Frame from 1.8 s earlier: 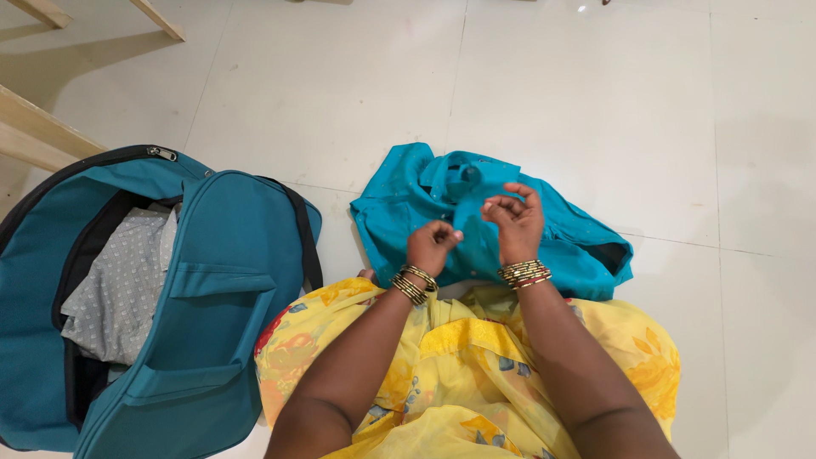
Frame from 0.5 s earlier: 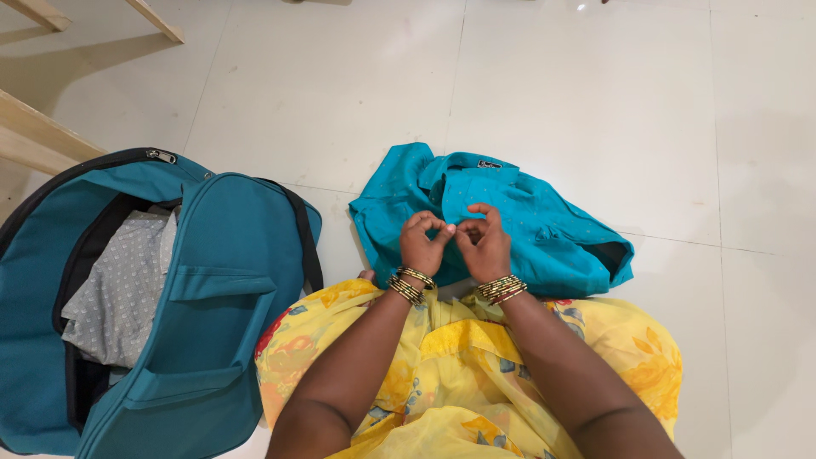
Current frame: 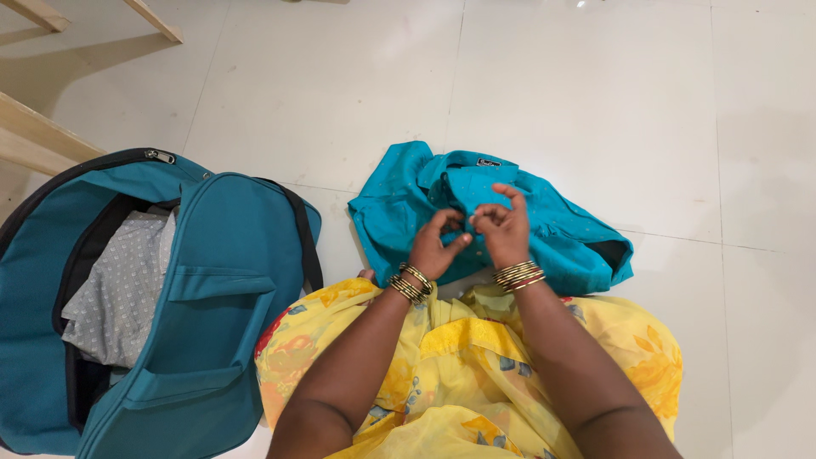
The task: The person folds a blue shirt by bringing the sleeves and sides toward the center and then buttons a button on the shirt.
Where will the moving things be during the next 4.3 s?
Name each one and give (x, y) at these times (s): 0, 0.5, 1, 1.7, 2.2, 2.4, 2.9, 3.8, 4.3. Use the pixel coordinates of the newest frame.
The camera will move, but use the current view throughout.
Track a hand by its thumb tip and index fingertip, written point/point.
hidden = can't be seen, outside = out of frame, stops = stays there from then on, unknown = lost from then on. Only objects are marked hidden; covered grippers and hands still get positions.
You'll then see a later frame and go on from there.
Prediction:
left hand: (464, 234)/(458, 221) (472, 238)/(464, 231) (441, 214)/(434, 225) (449, 220)/(443, 233) (454, 223)/(443, 232) (453, 222)/(445, 231) (468, 244)/(456, 230) (447, 215)/(444, 206) (473, 235)/(463, 226)
right hand: (473, 218)/(493, 188) (491, 209)/(515, 179) (464, 226)/(472, 202) (460, 226)/(473, 200) (458, 227)/(477, 200) (455, 231)/(469, 202) (481, 213)/(505, 180) (527, 198)/(559, 169) (497, 213)/(520, 179)

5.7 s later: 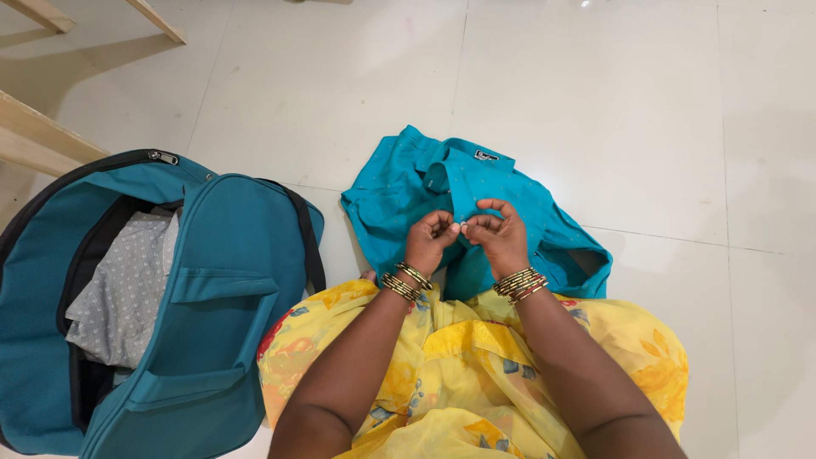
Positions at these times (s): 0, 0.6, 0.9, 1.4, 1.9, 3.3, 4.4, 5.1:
left hand: (458, 225)/(455, 227) (461, 230)/(455, 227) (461, 230)/(455, 228) (465, 236)/(463, 230) (471, 240)/(469, 236) (451, 217)/(447, 222) (457, 228)/(455, 227) (460, 233)/(456, 229)

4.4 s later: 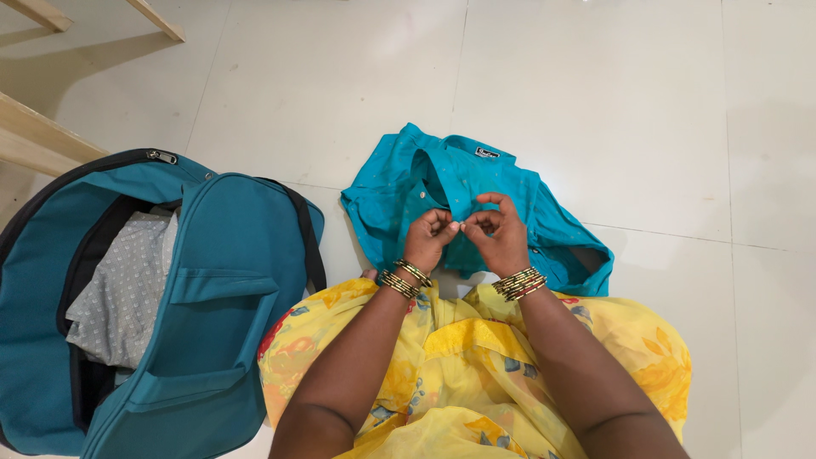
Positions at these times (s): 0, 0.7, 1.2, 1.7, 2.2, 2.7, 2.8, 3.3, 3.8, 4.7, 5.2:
turquoise blue shirt: (469, 209) (469, 207) (469, 208) (472, 208) (501, 212) (515, 219) (498, 222) (461, 212) (465, 212) (450, 214) (453, 219)
left hand: (456, 224)/(455, 223) (459, 229)/(455, 225) (457, 228)/(454, 223) (458, 221)/(445, 211) (445, 249)/(436, 234) (373, 177)/(374, 184) (410, 210)/(401, 209) (439, 270)/(433, 247) (434, 217)/(417, 189) (417, 180)/(409, 176) (447, 237)/(432, 240)
right hand: (465, 226)/(479, 200) (466, 226)/(482, 203) (459, 236)/(471, 200) (501, 215)/(510, 181) (709, 205)/(761, 191) outside (780, 224)/outside (503, 255)/(491, 239) (506, 214)/(506, 197) (556, 172)/(564, 168) (509, 271)/(512, 267)

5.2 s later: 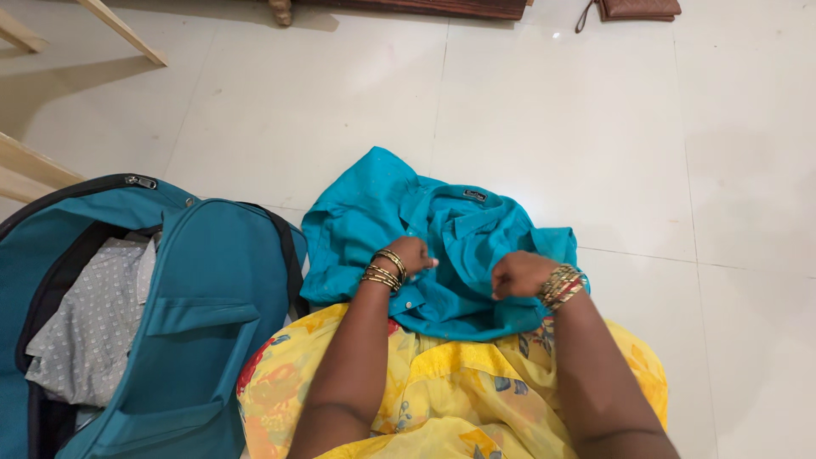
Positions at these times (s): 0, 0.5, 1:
right hand: (497, 299)/(500, 294) (468, 254)/(470, 249) (442, 275)/(457, 260)

